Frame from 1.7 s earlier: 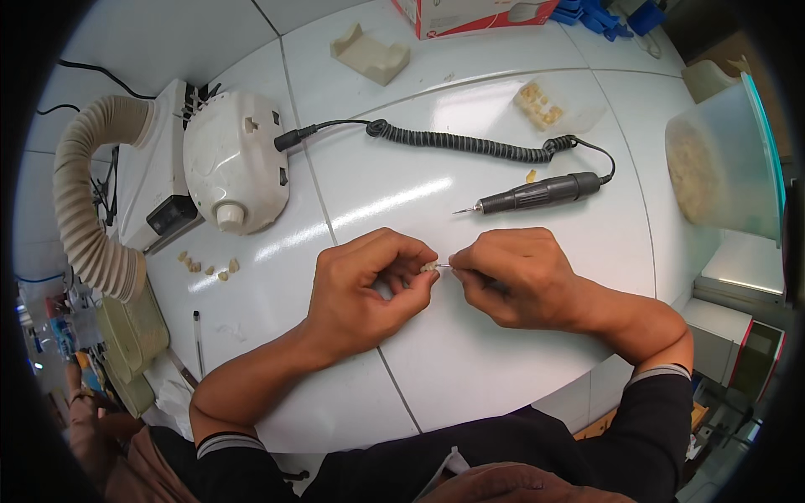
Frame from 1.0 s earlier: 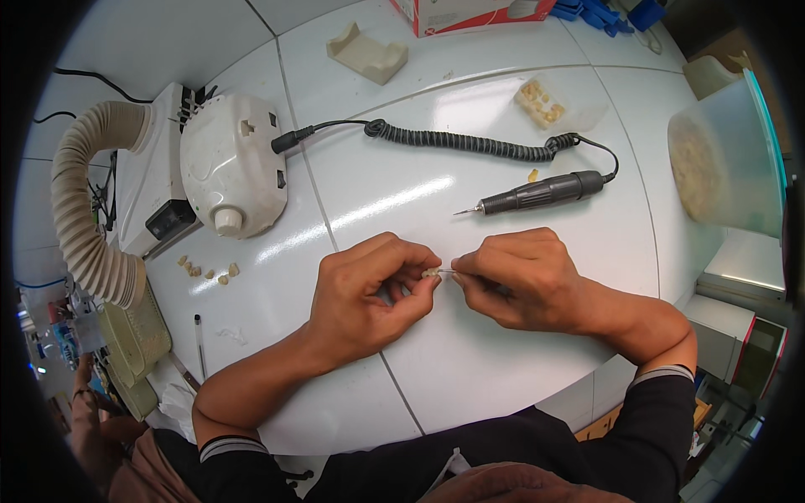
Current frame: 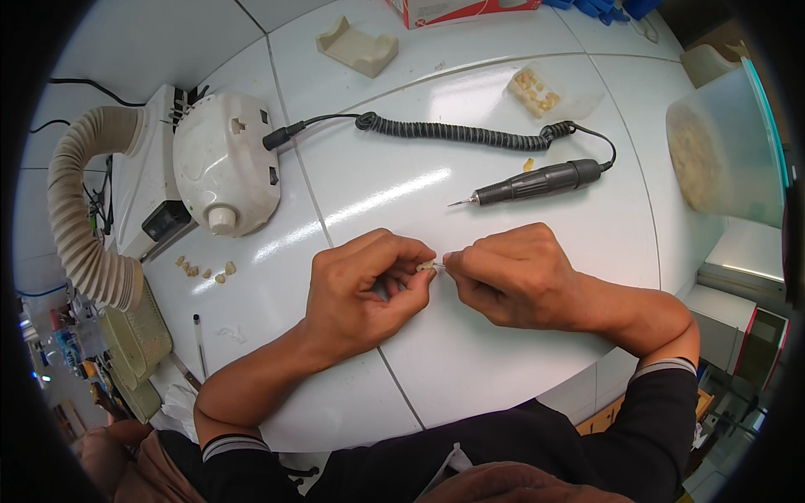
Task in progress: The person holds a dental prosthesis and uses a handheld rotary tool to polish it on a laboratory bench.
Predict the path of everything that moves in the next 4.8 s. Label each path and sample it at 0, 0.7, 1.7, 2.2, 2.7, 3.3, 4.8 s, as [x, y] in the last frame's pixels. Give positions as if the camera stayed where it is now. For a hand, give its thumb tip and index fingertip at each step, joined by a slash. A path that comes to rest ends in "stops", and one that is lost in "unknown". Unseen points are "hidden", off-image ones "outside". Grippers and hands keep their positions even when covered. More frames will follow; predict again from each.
small ivory dental prosthesis: [426, 265] [426, 266] [429, 255] [431, 258] [429, 264] [434, 266] [438, 282]
left hand: [423, 275]/[425, 257] [426, 275]/[425, 257] [420, 264]/[427, 245] [428, 269]/[426, 247] [430, 274]/[427, 253] [430, 275]/[429, 255] [439, 290]/[432, 279]
right hand: [464, 274]/[474, 276] [462, 277]/[473, 276] [466, 261]/[466, 258] [464, 268]/[464, 264] [463, 273]/[468, 270] stops

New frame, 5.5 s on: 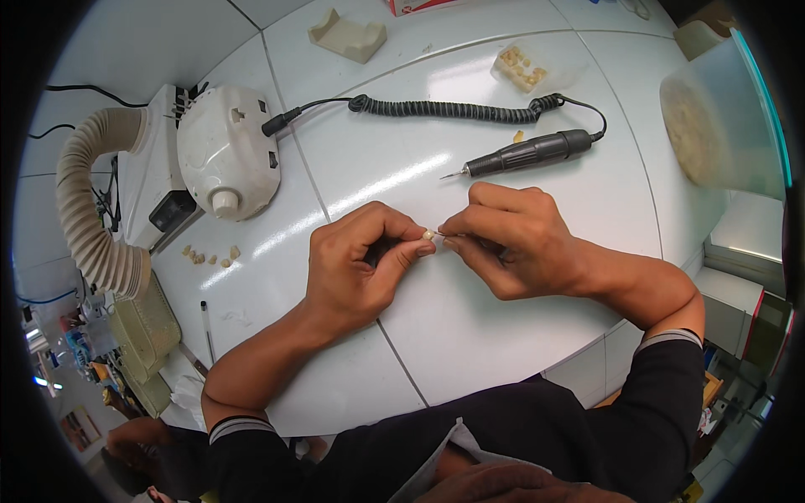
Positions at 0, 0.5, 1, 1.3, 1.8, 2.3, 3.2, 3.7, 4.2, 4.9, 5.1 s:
small ivory dental prosthesis: [428, 235] [422, 235] [431, 244] [428, 244] [429, 251] [427, 255] [427, 265] [422, 269] stops
thin metal hand tool: [444, 235] [437, 235] [443, 241] [441, 240] [441, 246] [441, 248] [440, 261] [436, 264] stops
left hand: [420, 243]/[414, 242] [418, 242]/[409, 237] [422, 249]/[413, 247] [416, 247]/[408, 242] [427, 258]/[427, 242] [421, 254]/[422, 243] [419, 260]/[423, 252] [412, 262]/[420, 258] [414, 265]/[419, 260] unknown
right hand: [464, 240]/[458, 236] [455, 240]/[450, 236] [453, 249]/[453, 243] [449, 247]/[447, 239] [455, 243]/[447, 238] [459, 247]/[452, 242] [460, 254]/[455, 249] [464, 261]/[464, 258] [458, 263]/[460, 260] stops

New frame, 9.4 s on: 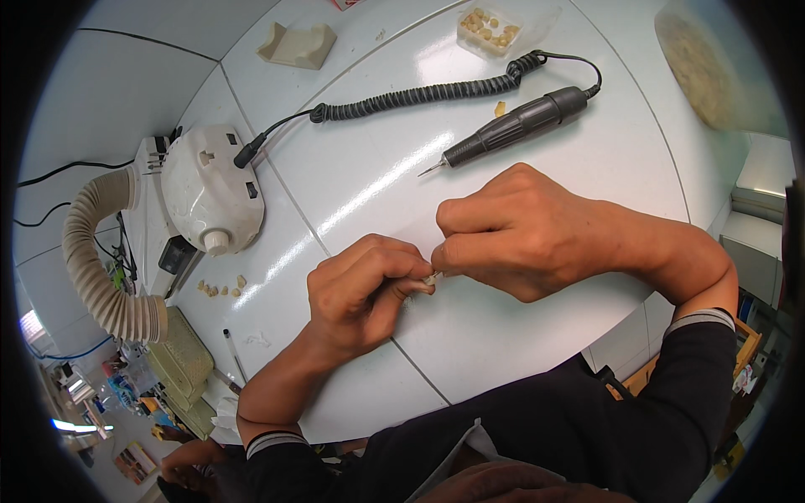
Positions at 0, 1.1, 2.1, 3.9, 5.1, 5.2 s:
small ivory dental prosthesis: hidden [428, 280] [431, 282] [417, 225] stops
thin metal hand tool: [438, 273] [437, 272] [440, 274] [441, 178] [437, 202] [437, 203]
right hand: [459, 268]/[465, 258] [461, 264]/[465, 256] [459, 271]/[461, 257] [454, 181]/[457, 175] [453, 209]/[453, 191] [453, 211]/[453, 193]

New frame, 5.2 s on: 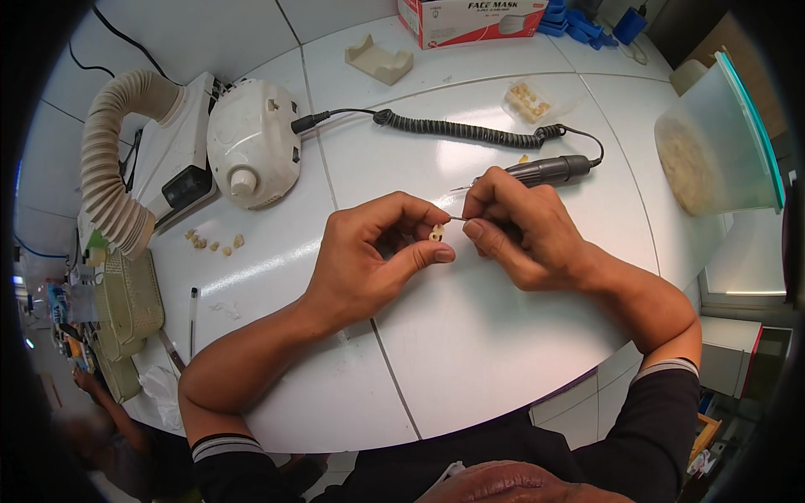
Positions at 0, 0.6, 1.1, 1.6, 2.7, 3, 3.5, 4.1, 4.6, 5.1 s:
small ivory dental prosthesis: [435, 234] [434, 238] [437, 233] [435, 238] [451, 252] [452, 258] [445, 253] [439, 260] [440, 263] [451, 263]
thin metal hand tool: [459, 219] [455, 232] [455, 228] [454, 236] [460, 248] [458, 249] [454, 251] [454, 259] stops
left hand: [443, 255]/[437, 224] [439, 257]/[437, 229] [435, 246]/[436, 221] [433, 253]/[426, 233] [443, 274]/[445, 250] [443, 273]/[444, 251] [439, 266]/[438, 248] [440, 270]/[436, 258] stops
right hand: [470, 230]/[475, 213] [470, 239]/[474, 222] [470, 232]/[475, 223] [471, 243]/[470, 235] [474, 255]/[478, 251] [473, 255]/[476, 253] [472, 255]/[477, 251] [482, 252]/[491, 254] [484, 260]/[496, 259] [478, 260]/[492, 256]

